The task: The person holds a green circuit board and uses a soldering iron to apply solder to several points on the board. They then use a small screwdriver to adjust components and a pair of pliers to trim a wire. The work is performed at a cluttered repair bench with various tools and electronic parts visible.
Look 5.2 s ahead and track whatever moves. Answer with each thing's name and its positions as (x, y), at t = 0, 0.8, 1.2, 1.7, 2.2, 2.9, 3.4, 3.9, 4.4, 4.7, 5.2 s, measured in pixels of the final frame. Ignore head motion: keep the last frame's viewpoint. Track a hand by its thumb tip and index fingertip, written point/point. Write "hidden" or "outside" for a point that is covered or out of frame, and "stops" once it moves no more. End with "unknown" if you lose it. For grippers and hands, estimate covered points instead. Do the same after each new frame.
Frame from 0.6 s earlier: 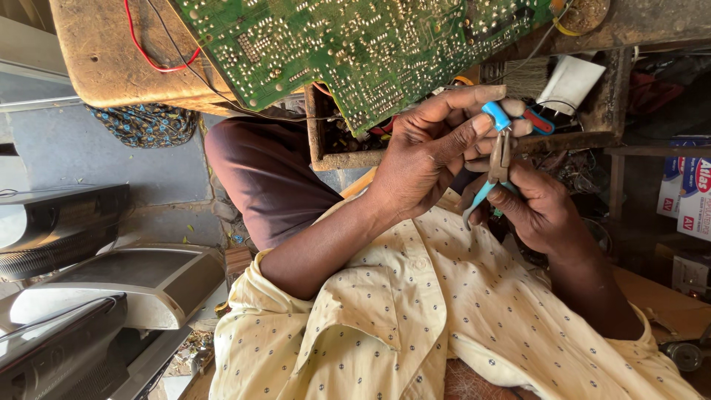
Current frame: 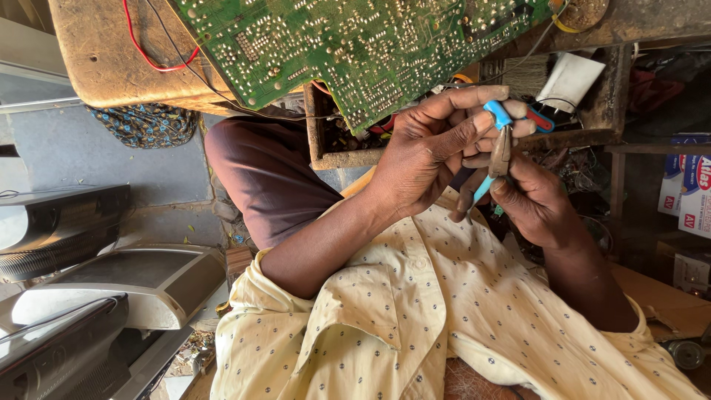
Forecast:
small blue capacitor: (497, 113) (499, 112) (498, 115) (504, 119) (504, 123) (504, 127) (501, 130) (505, 129) (500, 119) (495, 120) (523, 100)
pliers with light blue handles: (498, 167) (503, 167) (501, 166) (504, 168) (507, 171) (504, 171) (503, 173) (504, 174) (541, 172) (546, 105) (539, 111)
left hand: (474, 118)/(496, 101) (477, 117)/(497, 100) (475, 118)/(497, 101) (479, 119)/(504, 105) (481, 117)/(501, 107) (482, 118)/(505, 104) (482, 119)/(498, 109) (484, 120)/(507, 107) (483, 118)/(496, 96) (489, 125)/(496, 104) (495, 132)/(502, 119)
right hand: (497, 184)/(469, 151) (500, 182)/(480, 160) (498, 180)/(475, 150) (499, 183)/(480, 145) (503, 187)/(489, 157) (501, 188)/(477, 152) (497, 185)/(475, 148) (503, 189)/(477, 154) (530, 175)/(523, 152) (538, 114)/(554, 84) (544, 108)/(550, 94)

